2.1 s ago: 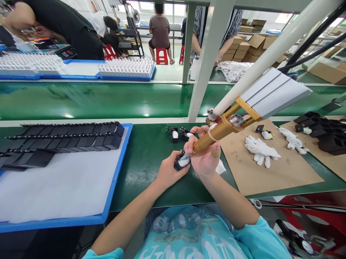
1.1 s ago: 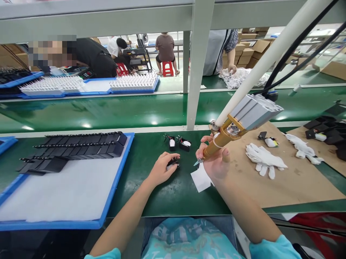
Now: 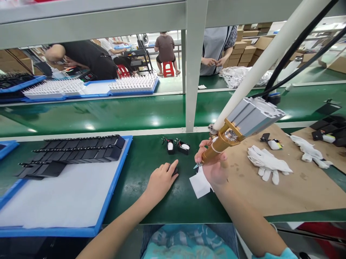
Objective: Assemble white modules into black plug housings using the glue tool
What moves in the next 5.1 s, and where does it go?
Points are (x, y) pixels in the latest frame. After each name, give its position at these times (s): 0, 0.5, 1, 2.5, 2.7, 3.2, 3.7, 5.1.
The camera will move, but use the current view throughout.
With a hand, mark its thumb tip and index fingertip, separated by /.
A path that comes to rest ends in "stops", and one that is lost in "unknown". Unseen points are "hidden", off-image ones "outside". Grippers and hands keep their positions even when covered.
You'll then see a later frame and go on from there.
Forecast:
gold and silver glue dispenser: (229, 134) (227, 133) (228, 132) (220, 131) (218, 130) (210, 133) (212, 132) (226, 138)
black plug housing with white module: (174, 171) (149, 154) (145, 156) stops
black plug housing with white module: (170, 147) (170, 147) (165, 152) (171, 172) (171, 171) (173, 174) (173, 172) (169, 171)
left hand: (177, 174)/(178, 162) (152, 153)/(148, 140) (166, 157)/(163, 143) (175, 177)/(172, 168) (174, 175)/(170, 167) (177, 178)/(173, 170) (175, 176)/(173, 169) (175, 172)/(177, 166)
right hand: (224, 152)/(210, 144) (223, 152)/(211, 144) (223, 152)/(211, 145) (201, 155)/(189, 146) (199, 155)/(190, 143) (189, 159)/(178, 148) (196, 158)/(183, 145) (217, 157)/(203, 149)

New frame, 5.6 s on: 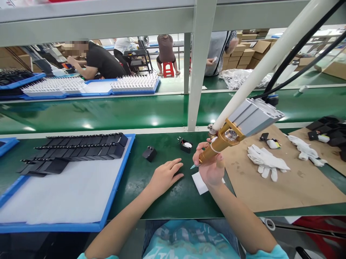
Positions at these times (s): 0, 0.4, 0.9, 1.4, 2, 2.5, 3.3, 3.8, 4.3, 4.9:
gold and silver glue dispenser: (230, 134) (231, 132) (231, 132) (233, 130) (237, 129) (238, 129) (239, 129) (239, 129) (239, 128) (231, 131)
black plug housing with white module: (149, 153) (149, 153) (152, 152) (167, 162) (163, 163) (163, 160) (164, 157) (163, 158) (162, 156) (100, 163)
black plug housing with white module: hidden hidden hidden (157, 161) (150, 164) (151, 160) (154, 157) (154, 160) (155, 162) (90, 163)
left hand: (181, 173)/(184, 166) (180, 172)/(183, 167) (162, 154)/(161, 145) (152, 150)/(157, 148) (146, 153)/(155, 152) (146, 150)/(154, 150) (148, 149)/(153, 149) (149, 152)/(152, 151) (152, 154)/(154, 152) (102, 160)/(99, 157)
right hand: (220, 153)/(208, 146) (220, 151)/(209, 146) (220, 152)/(209, 144) (222, 151)/(211, 141) stops

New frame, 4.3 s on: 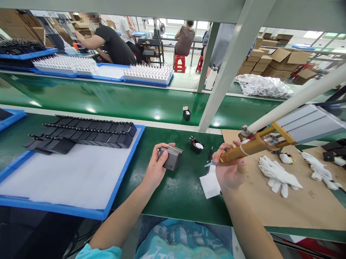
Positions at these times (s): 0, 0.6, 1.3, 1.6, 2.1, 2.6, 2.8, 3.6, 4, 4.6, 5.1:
gold and silver glue dispenser: (272, 138) (259, 139) (249, 139) (248, 141) (251, 139) (250, 140) (240, 135) (256, 138) (257, 136) (252, 135) (254, 136)
black plug housing with white module: (177, 153) (109, 149) stops
black plug housing with white module: (170, 159) (99, 149) (96, 150) stops
black plug housing with white module: (187, 114) (187, 114) (171, 108) (183, 115) (198, 185) (187, 185) (185, 168) (184, 167) (184, 167) (185, 170) (185, 171)
left hand: (167, 150)/(167, 148) (111, 148)/(107, 143) (174, 114)/(163, 103) (174, 126)/(170, 113) (184, 184)/(190, 165) (183, 185)/(182, 173) (181, 169)/(180, 160) (187, 172)/(186, 161) (187, 172)/(186, 162) (188, 175)/(187, 166) (188, 175)/(188, 164)
right hand: (241, 158)/(234, 143) (239, 157)/(233, 144) (236, 158)/(229, 149) (237, 161)/(229, 150) (235, 164)/(230, 150) (236, 163)/(222, 149) (227, 159)/(214, 143) (229, 156)/(214, 146) (230, 158)/(217, 144) (223, 157)/(211, 142) (227, 159)/(210, 144)

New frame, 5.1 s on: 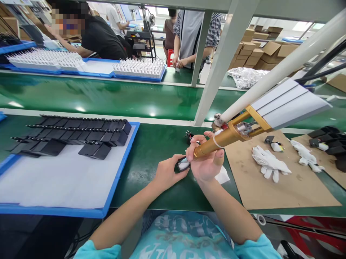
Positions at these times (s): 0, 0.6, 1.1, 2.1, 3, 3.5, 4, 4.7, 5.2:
gold and silver glue dispenser: (247, 125) (253, 127) (251, 128) (249, 129) (255, 128) (255, 128) (255, 128) (254, 128) (240, 132)
black plug housing with white module: (182, 165) (176, 155) (179, 158) (175, 161) (176, 165) (160, 163) (101, 147) (70, 148) hidden
left hand: (186, 168)/(185, 158) (183, 157)/(182, 148) (179, 160)/(185, 150) (174, 147)/(178, 147) (172, 154)/(178, 149) (160, 157)/(158, 146) (114, 149)/(99, 136) (78, 144)/(54, 130) (168, 110)/(162, 94)
right hand: (222, 149)/(206, 136) (237, 144)/(221, 134) (240, 146)/(224, 141) (238, 146)/(223, 139) (237, 145)/(225, 140) (237, 145)/(225, 135) (236, 144)/(223, 133) (237, 144)/(224, 133) (234, 146)/(221, 141)

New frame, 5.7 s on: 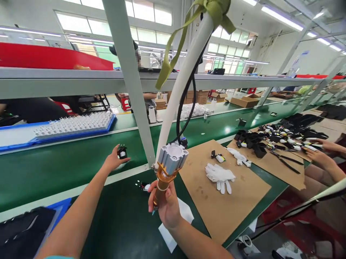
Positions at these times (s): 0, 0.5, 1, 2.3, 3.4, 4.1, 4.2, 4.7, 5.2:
gold and silver glue dispenser: (165, 175) (171, 169) (173, 165) (164, 178) (159, 184) (167, 171) (170, 170) (171, 171) (173, 172)
black plug housing with white module: (114, 201) outside outside outside outside outside outside outside hidden
right hand: (168, 187)/(160, 183) (168, 191)/(161, 184) (167, 192)/(161, 187) (151, 214)/(139, 211) (142, 227)/(130, 215) (162, 201)/(149, 190) (165, 199)/(153, 188) (171, 195)/(159, 193) (171, 193)/(159, 188)

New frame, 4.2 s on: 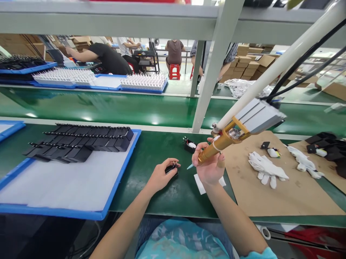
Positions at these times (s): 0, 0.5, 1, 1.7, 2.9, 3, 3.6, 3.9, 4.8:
black plug housing with white module: (171, 170) (174, 170) hidden hidden (164, 176) (163, 176) (108, 159) (85, 148) hidden
black plug housing with white module: hidden hidden hidden hidden (229, 115) (229, 115) (229, 115) (229, 115) (194, 150)
left hand: (176, 169)/(178, 163) (175, 173)/(180, 163) (176, 173)/(180, 170) (177, 173)/(180, 171) (160, 163)/(169, 162) (159, 164)/(168, 162) (114, 157)/(109, 150) (93, 151)/(86, 142) (185, 159)/(187, 140)

